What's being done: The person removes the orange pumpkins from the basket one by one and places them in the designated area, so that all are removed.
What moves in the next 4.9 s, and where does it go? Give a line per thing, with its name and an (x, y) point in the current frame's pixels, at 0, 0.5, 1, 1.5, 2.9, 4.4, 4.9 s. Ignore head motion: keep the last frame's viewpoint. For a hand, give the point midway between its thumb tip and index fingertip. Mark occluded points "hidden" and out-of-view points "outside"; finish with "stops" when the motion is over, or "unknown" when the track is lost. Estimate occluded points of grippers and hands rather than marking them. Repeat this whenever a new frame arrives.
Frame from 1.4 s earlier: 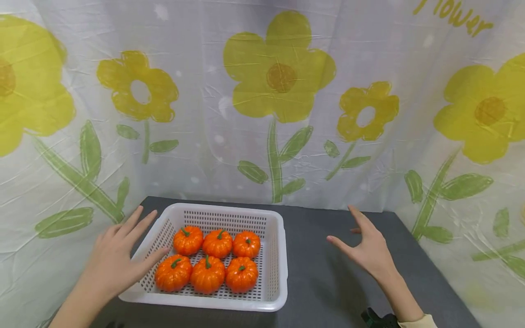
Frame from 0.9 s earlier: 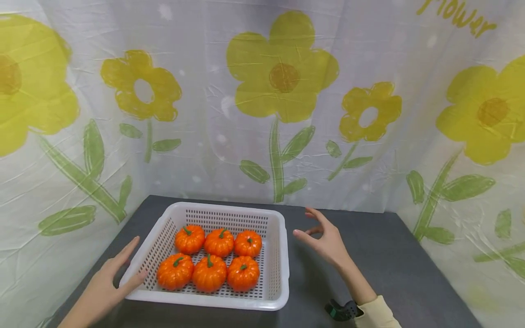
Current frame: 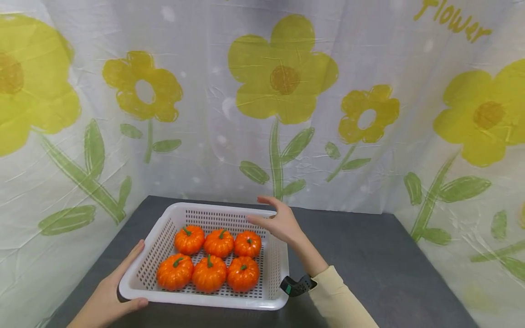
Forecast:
small orange pumpkin: (248, 244) (248, 244) (248, 244) (242, 243) (242, 238) (280, 208) (297, 213)
right hand: (248, 207) (236, 212) (235, 227) (239, 237) (238, 238) (277, 207) (294, 213)

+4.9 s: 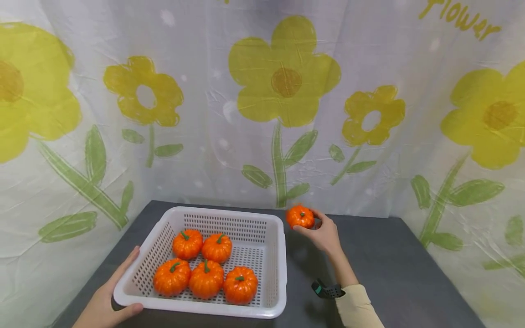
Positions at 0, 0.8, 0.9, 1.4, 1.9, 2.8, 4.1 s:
small orange pumpkin: (300, 218) (299, 229) stops
right hand: (297, 217) (296, 227) (295, 227) (295, 227) (296, 227) (281, 194) (221, 208)

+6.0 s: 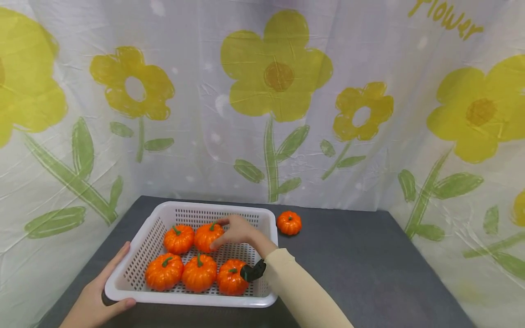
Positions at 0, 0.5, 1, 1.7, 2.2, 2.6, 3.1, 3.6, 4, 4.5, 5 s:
small orange pumpkin: (208, 238) (210, 224) (220, 221) (260, 216) (288, 209) (309, 207) (318, 215) (317, 225) stops
right hand: (208, 235) (209, 222) (219, 219) (258, 215) (288, 210) (308, 207) (317, 215) (316, 225) (314, 224) (313, 224) (315, 220)

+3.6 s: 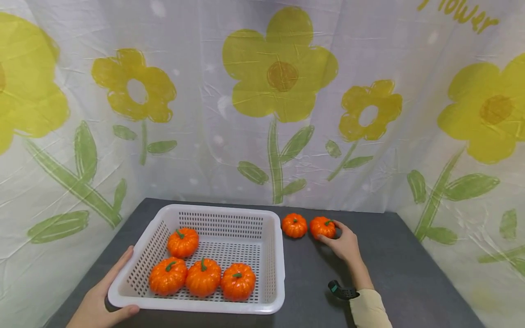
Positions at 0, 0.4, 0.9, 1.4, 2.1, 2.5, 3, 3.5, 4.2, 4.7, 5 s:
right hand: (321, 228) (320, 227) (318, 226) (321, 222) (302, 204) (270, 211) (243, 199) (203, 194) (180, 223) (187, 238) (186, 243)

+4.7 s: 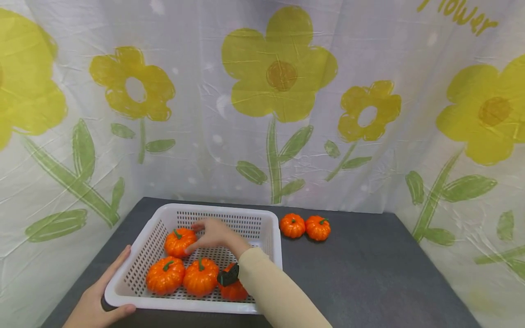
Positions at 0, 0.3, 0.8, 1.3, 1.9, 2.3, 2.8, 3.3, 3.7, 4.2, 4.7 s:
small orange pumpkin: (180, 243) (180, 244) (180, 243) (179, 242) (179, 240) (176, 225) (184, 211) (206, 209) (234, 209) (271, 207) (293, 219)
right hand: (185, 238) (184, 242) (184, 241) (184, 240) (180, 237) (180, 224) (187, 210) (208, 206) (237, 208) (273, 208) (295, 219)

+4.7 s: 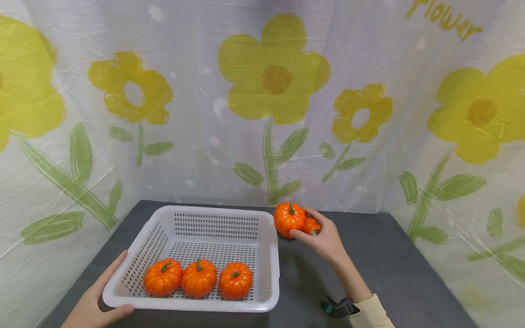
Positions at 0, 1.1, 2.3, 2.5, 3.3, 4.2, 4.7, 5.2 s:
small orange pumpkin: (290, 219) (296, 237) (291, 247) stops
right hand: (292, 219) (296, 238) (291, 247) (291, 247) (290, 230) (240, 201) (210, 232) (219, 268)

